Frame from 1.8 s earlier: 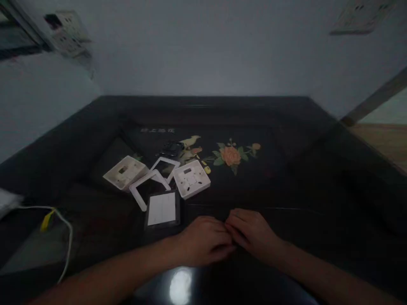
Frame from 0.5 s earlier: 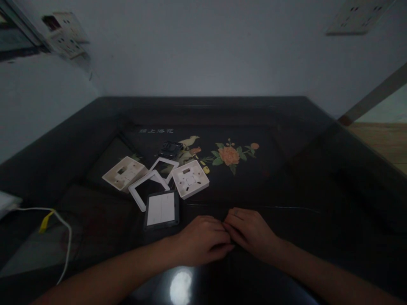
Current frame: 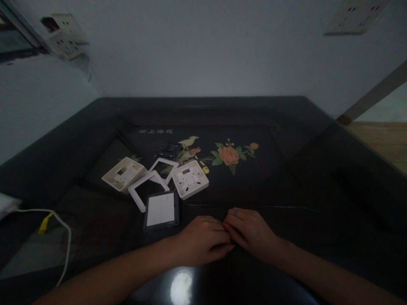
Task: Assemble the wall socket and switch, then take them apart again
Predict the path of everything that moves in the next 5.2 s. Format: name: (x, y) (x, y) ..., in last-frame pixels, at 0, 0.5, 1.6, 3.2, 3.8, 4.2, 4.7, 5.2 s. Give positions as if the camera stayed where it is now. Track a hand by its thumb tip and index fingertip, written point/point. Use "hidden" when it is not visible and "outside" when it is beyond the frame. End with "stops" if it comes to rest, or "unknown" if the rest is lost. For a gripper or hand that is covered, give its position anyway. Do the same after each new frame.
white square mounting box: (124, 175) (124, 175) (124, 175) (120, 172) (156, 172) (186, 165) (197, 166) (200, 167)
white square mounting box: (189, 179) (189, 179) (189, 179) (195, 185) (222, 193) (246, 196) (258, 198) (265, 191)
white square trim frame: (149, 190) (149, 190) (149, 190) (158, 183) (190, 185) (216, 186) (227, 186) (225, 189)
white square trim frame: (163, 170) (163, 170) (163, 170) (163, 170) (193, 173) (218, 172) (229, 171) (229, 173)
white rocker switch with dark rim: (161, 209) (161, 209) (161, 209) (170, 205) (194, 216) (220, 215) (233, 218) (237, 220)
five-hole socket with dark rim: (170, 151) (170, 151) (170, 151) (167, 151) (198, 154) (224, 152) (235, 151) (234, 153)
yellow and black screwdriver: (203, 166) (203, 166) (203, 166) hidden (242, 175) (268, 181) (281, 183) (277, 179)
left hand: (230, 247)/(224, 250) (230, 247)/(224, 250) (230, 246)/(223, 249) (163, 190)/(158, 170) (195, 193)/(190, 172) (223, 192)/(219, 169) (233, 190)/(228, 167) (205, 197)/(213, 193)
right hand: (224, 224)/(227, 233) (224, 223)/(227, 233) (223, 224)/(227, 232) (170, 174)/(168, 165) (198, 177)/(195, 168) (222, 178)/(220, 168) (232, 176)/(229, 166) (265, 208)/(253, 208)

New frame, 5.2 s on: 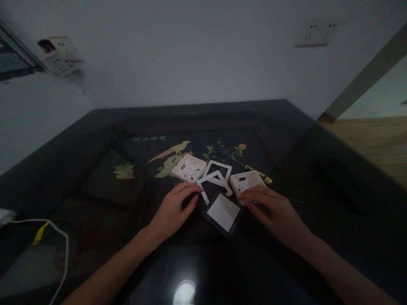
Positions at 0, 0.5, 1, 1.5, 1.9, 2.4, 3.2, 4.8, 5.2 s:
white square mounting box: (189, 169) (189, 169) (195, 170) (187, 171) (183, 197) (182, 202) (179, 204) stops
white square trim frame: (214, 187) (214, 187) (214, 187) (214, 187) (214, 187) (214, 187) (213, 178) (190, 168) (190, 168)
white rocker switch with dark rim: (223, 213) (221, 212) (222, 211) (223, 211) (222, 211) (219, 210) (222, 214) (220, 203) (220, 201)
left hand: (195, 194)/(202, 191) (194, 199)/(204, 196) (197, 176)/(202, 164) (191, 181)/(195, 167) (185, 195)/(190, 182) (192, 184)/(197, 177) (201, 170)/(201, 171) unknown
right hand: (247, 199)/(238, 200) (234, 222)/(227, 217) (233, 229)/(226, 221) (235, 230)/(227, 223) (231, 232)/(224, 224) (222, 236)/(212, 219) (221, 244)/(216, 211) (224, 218)/(216, 207) (222, 223)/(216, 209)

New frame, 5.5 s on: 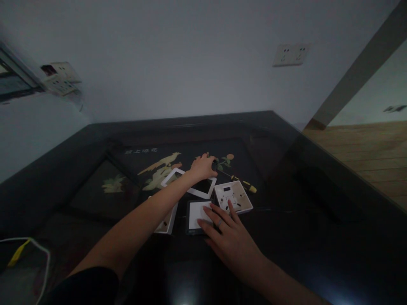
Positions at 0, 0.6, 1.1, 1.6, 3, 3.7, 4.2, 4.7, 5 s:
white square mounting box: (166, 220) (166, 220) (166, 220) (166, 220) (163, 234) (178, 258) stops
white rocker switch with dark rim: (200, 216) (200, 216) (200, 216) (200, 216) (200, 216) (200, 216) (192, 200) (181, 198) (181, 198)
five-hole socket with dark rim: hidden (155, 181) (144, 203) (160, 241) (184, 241) (220, 210) (211, 217) (213, 210) (213, 207)
right hand: (204, 236)/(198, 222) (216, 227)/(206, 215) (204, 228)/(192, 218) (165, 252)/(167, 257) (186, 228)/(186, 231) (221, 206)/(220, 202) (213, 217)/(217, 209) (214, 222)/(220, 207) (216, 216)/(227, 209)

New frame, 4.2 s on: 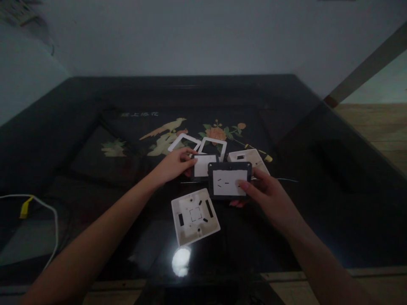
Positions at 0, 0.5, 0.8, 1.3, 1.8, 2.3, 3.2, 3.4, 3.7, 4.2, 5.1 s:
white square mounting box: (195, 217) (195, 217) (196, 217) (206, 214) (207, 215) (208, 214) (213, 207) (215, 213) (200, 223) (197, 221) (217, 198)
white rocker switch with dark rim: (205, 165) (193, 164) stops
five-hole socket with dark rim: (230, 181) (232, 175) (232, 172) (226, 180) (241, 185) (250, 179) (250, 180) (248, 184) (225, 212) (220, 213) (217, 219)
left hand: (197, 162)/(198, 157) (171, 164)/(167, 160) (184, 199)/(180, 201) (195, 192)/(194, 197) (187, 184)/(190, 186) (193, 207)/(192, 190) (193, 211)/(195, 211) (196, 209)/(200, 206) (197, 206)/(209, 193) (209, 243)/(213, 188) (206, 243)/(214, 193)
right hand: (235, 181)/(235, 175) (235, 186)/(240, 172) (237, 181)/(247, 175) (237, 180)/(235, 167) (254, 167)/(250, 169) (261, 161)/(258, 162) (260, 161)/(256, 162) (255, 164)/(252, 166) (231, 184)/(226, 188) (227, 186)/(221, 190) (223, 243)/(216, 211)

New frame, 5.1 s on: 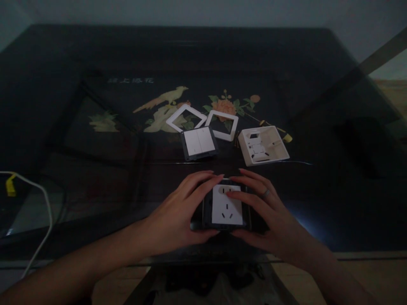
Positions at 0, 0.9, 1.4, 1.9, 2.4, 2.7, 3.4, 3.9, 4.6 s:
white square mounting box: (226, 181) (221, 172) (242, 209) stops
five-hole socket with dark rim: (227, 205) (220, 196) (220, 194) (220, 195) (214, 196) (216, 193) stops
small metal screw: hidden hidden hidden hidden (215, 199) (214, 203) (245, 180) (238, 185) (240, 183)
left hand: (214, 227)/(225, 177) (205, 215)/(218, 172) (205, 216)/(216, 174) (205, 216)/(215, 175) (206, 200)/(210, 186) (209, 199)/(209, 201) (213, 219)/(218, 174) (213, 216)/(220, 175) (215, 214)/(221, 175)
right hand: (232, 228)/(227, 196) (234, 202)/(226, 175) (242, 143)/(241, 145) (241, 149)/(240, 152) (225, 201)/(225, 205) (214, 209)/(216, 206) (246, 180)/(249, 180) (240, 185)/(243, 185) (243, 180)/(247, 180)

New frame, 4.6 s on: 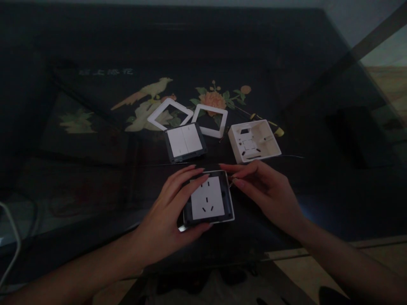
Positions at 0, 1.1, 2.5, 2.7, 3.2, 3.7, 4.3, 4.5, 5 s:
small metal screw: (230, 186) (226, 192) stops
right hand: (233, 182)/(237, 182) (230, 192)/(230, 192) (230, 195)/(225, 196) (228, 194)/(226, 196) (226, 194)/(228, 197) (226, 194)/(230, 196) (229, 195)/(225, 198) (229, 195)/(227, 199) (229, 193)/(230, 193)

